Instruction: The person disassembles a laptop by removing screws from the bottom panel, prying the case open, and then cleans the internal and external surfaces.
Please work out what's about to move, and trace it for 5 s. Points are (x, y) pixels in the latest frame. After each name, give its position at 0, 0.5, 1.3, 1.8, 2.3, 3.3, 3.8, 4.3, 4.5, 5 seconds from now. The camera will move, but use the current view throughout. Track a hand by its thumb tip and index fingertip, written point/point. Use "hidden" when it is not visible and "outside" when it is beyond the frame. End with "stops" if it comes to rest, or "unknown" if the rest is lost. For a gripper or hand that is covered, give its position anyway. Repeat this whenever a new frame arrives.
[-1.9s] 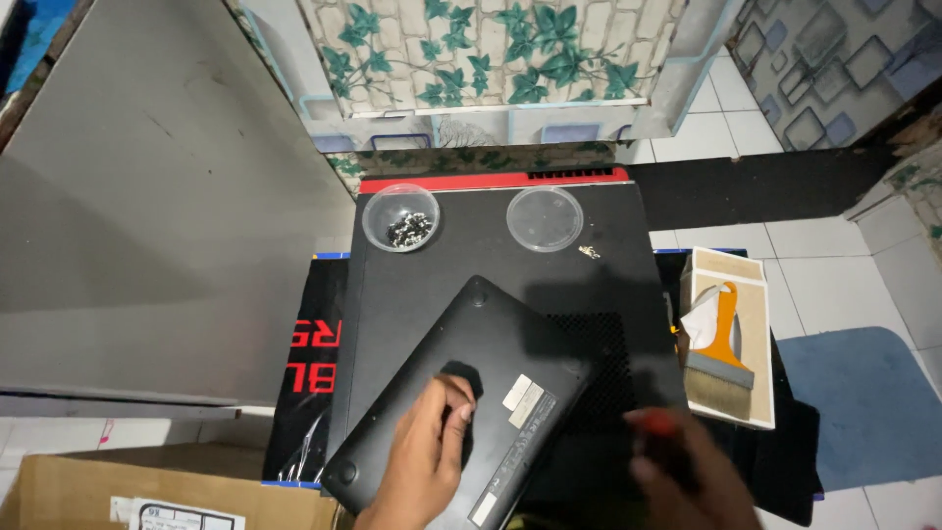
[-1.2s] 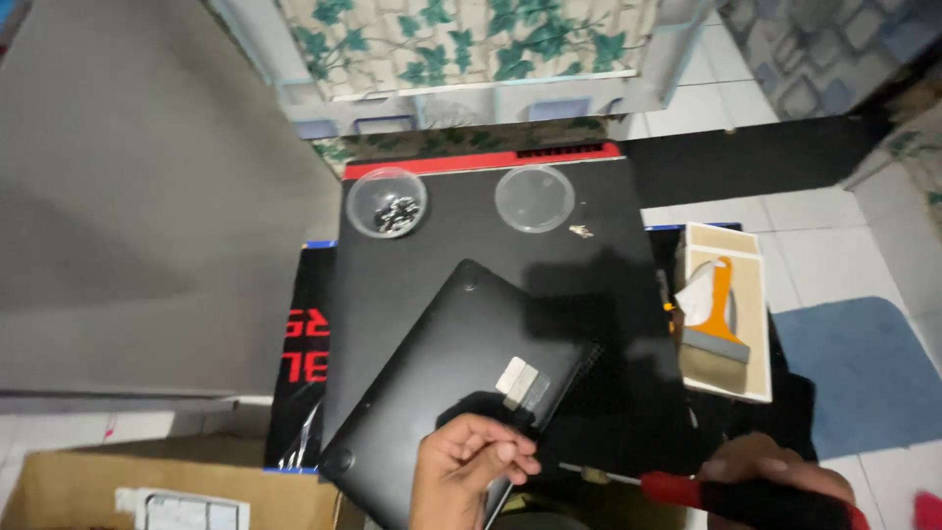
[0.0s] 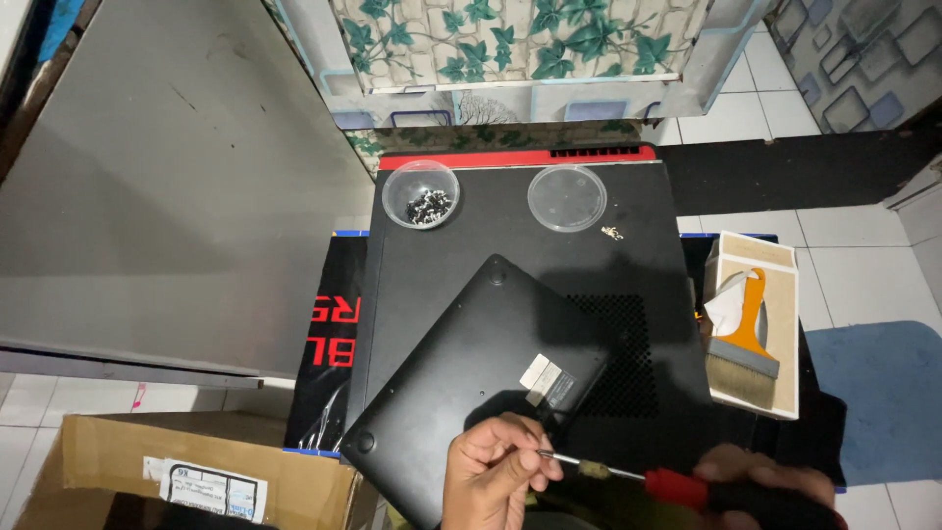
red and black screwdriver: (695, 492) (683, 458) (797, 374) (741, 338) (716, 332) (675, 324) (660, 319) (655, 328) (657, 329) (666, 329)
left hand: (541, 448)/(536, 449) (551, 450)/(534, 429) (581, 367)/(604, 339) (561, 368)/(604, 334) (563, 366)/(604, 335) (566, 371)/(605, 335) (571, 372)/(607, 336) stops
right hand: (735, 493)/(789, 485) (726, 463)/(733, 435) (838, 367)/(925, 338) (752, 332)/(836, 294) (724, 330)/(794, 281) (656, 342)/(689, 277) (683, 321)/(660, 282) (684, 330)/(639, 284) (640, 331)/(644, 300) (651, 336)/(670, 309)

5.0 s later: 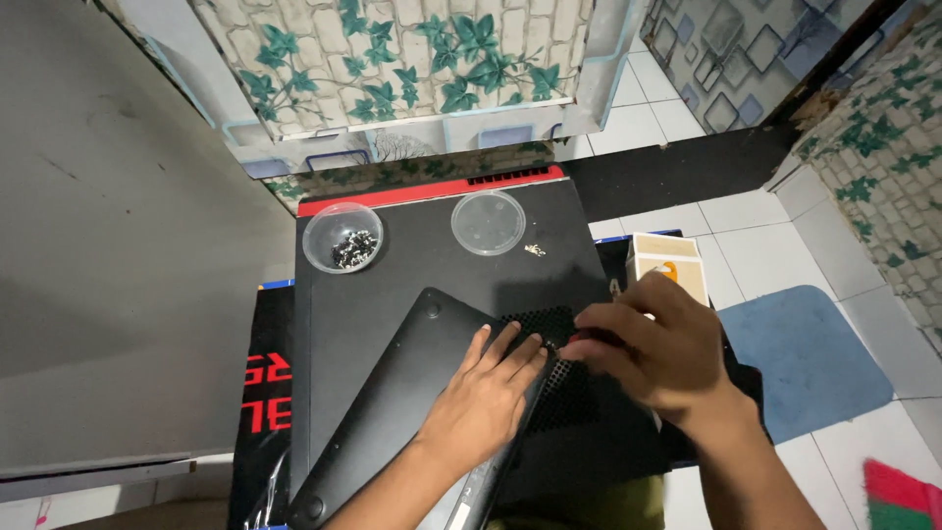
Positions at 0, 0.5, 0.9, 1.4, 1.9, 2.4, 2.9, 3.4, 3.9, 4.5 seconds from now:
red and black screwdriver: (583, 340) (573, 347) (567, 348) (578, 349) (576, 342) (584, 337) (581, 341) (587, 348) (601, 345) (578, 352)
right hand: (570, 349)/(583, 321) (603, 352)/(546, 306) (583, 334)/(539, 291) (560, 336)/(583, 321) (597, 324)/(557, 290) (604, 320)/(569, 274) (586, 338)/(571, 316) (592, 336)/(581, 323) (610, 320)/(607, 323) (597, 349)/(559, 326)

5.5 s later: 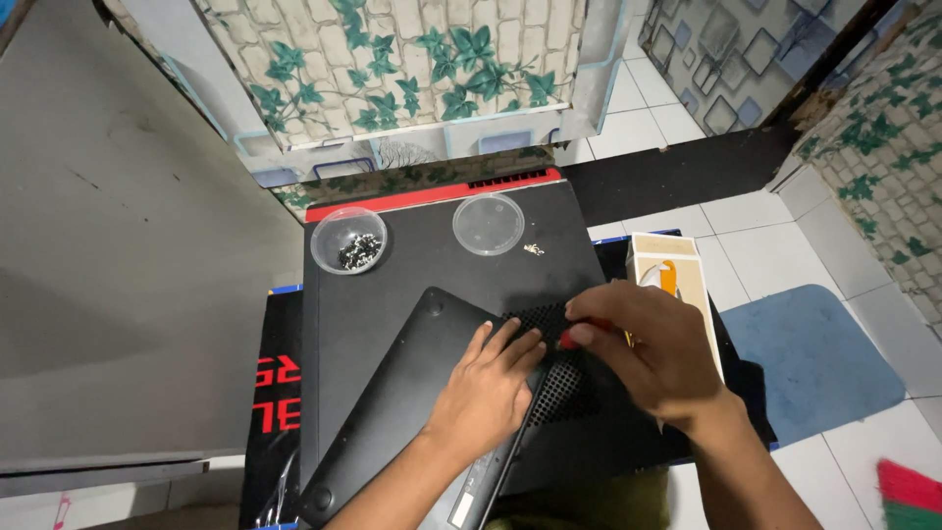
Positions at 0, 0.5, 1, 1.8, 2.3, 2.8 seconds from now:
right hand: (579, 329)/(573, 321) (608, 334)/(566, 286) (580, 340)/(547, 306) (563, 336)/(560, 305) (561, 341)/(575, 309) (575, 341)/(554, 316)

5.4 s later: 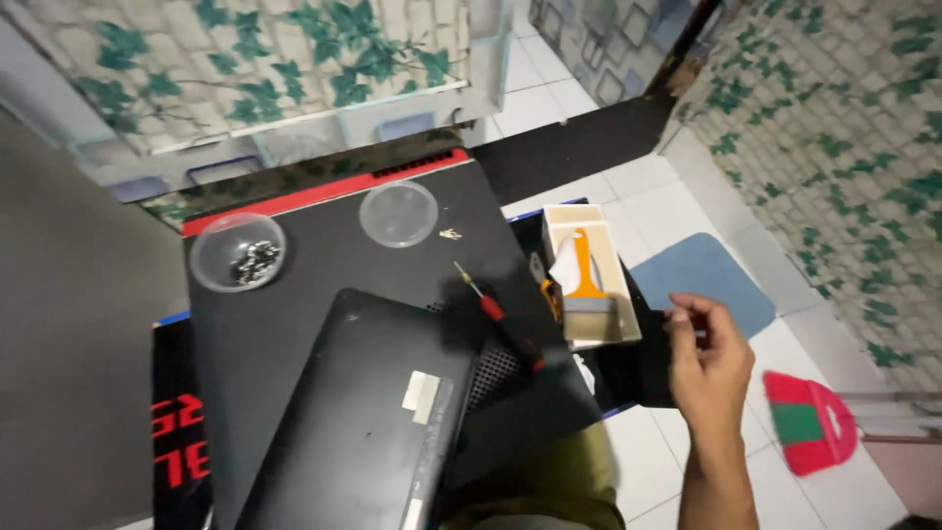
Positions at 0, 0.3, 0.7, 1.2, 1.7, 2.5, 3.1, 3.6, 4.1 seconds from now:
black ASUS laptop: (361, 431) (365, 434) (371, 436) (377, 439) (385, 430) (382, 440) (288, 484) (418, 425) (362, 468)
crumpled white tissue: (584, 374) (584, 374) (607, 370) (465, 419) (325, 521) (383, 421) (425, 373) hidden hidden
right hand: (684, 314)/(677, 300) (598, 401)/(590, 366) (624, 378)/(614, 362) (519, 407)/(486, 384) outside/(359, 497) (449, 389)/(413, 372) (429, 376)/(412, 314) (512, 340)/(423, 305) (486, 433)/(487, 347)

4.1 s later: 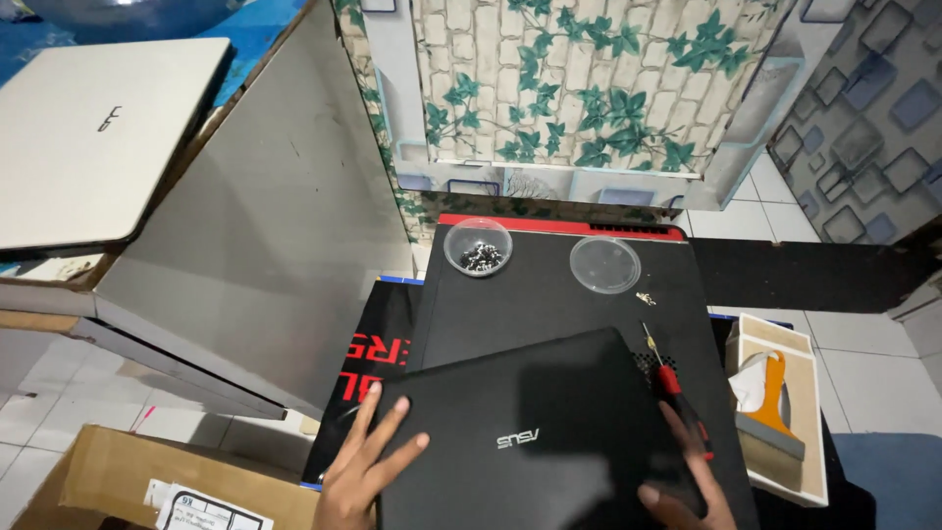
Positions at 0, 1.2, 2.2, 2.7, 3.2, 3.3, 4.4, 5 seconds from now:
black ASUS laptop: (527, 449) (534, 443) (529, 433) (527, 428) (528, 424) (529, 422) (518, 371) (512, 363)
left hand: (379, 466)/(426, 438) (435, 435)/(409, 378) outside/(508, 463) outside/(549, 465) (520, 503)/(564, 466) (525, 500)/(568, 465) (518, 278)/(521, 244) (366, 435)/(364, 423)
right hand: (643, 479)/(658, 405) (619, 525)/(668, 421) outside outside outside/(571, 527) outside/(572, 528) outside/(587, 525) outside/(889, 529)

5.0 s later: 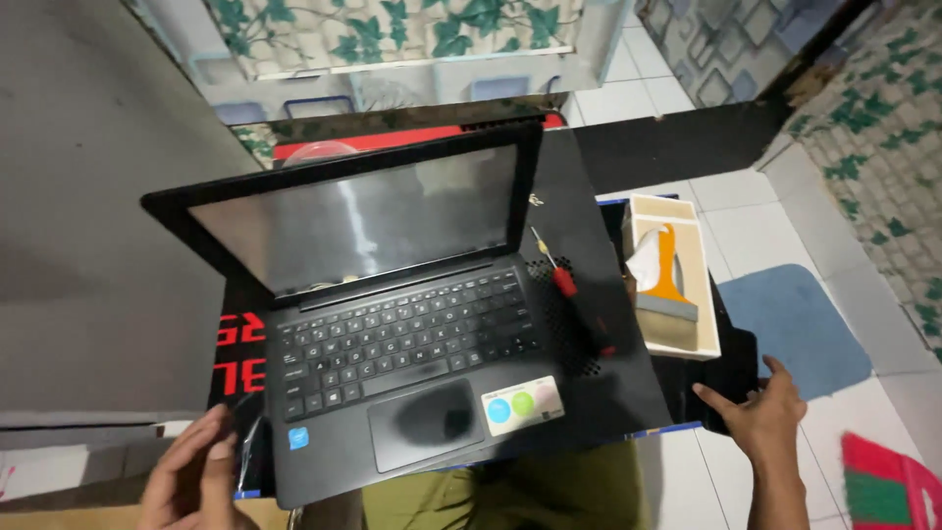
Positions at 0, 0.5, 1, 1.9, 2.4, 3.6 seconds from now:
crumpled white tissue: (757, 393) (779, 399) (769, 400) (598, 374) (482, 357) hidden
left hand: (223, 439)/(217, 426) (222, 457)/(222, 437) (187, 475)/(185, 462) (269, 452)/(233, 421) (283, 476)/(248, 439) (279, 500)/(237, 464)
right hand: (699, 387)/(770, 358) (724, 386)/(806, 362) (722, 388)/(794, 363) unknown

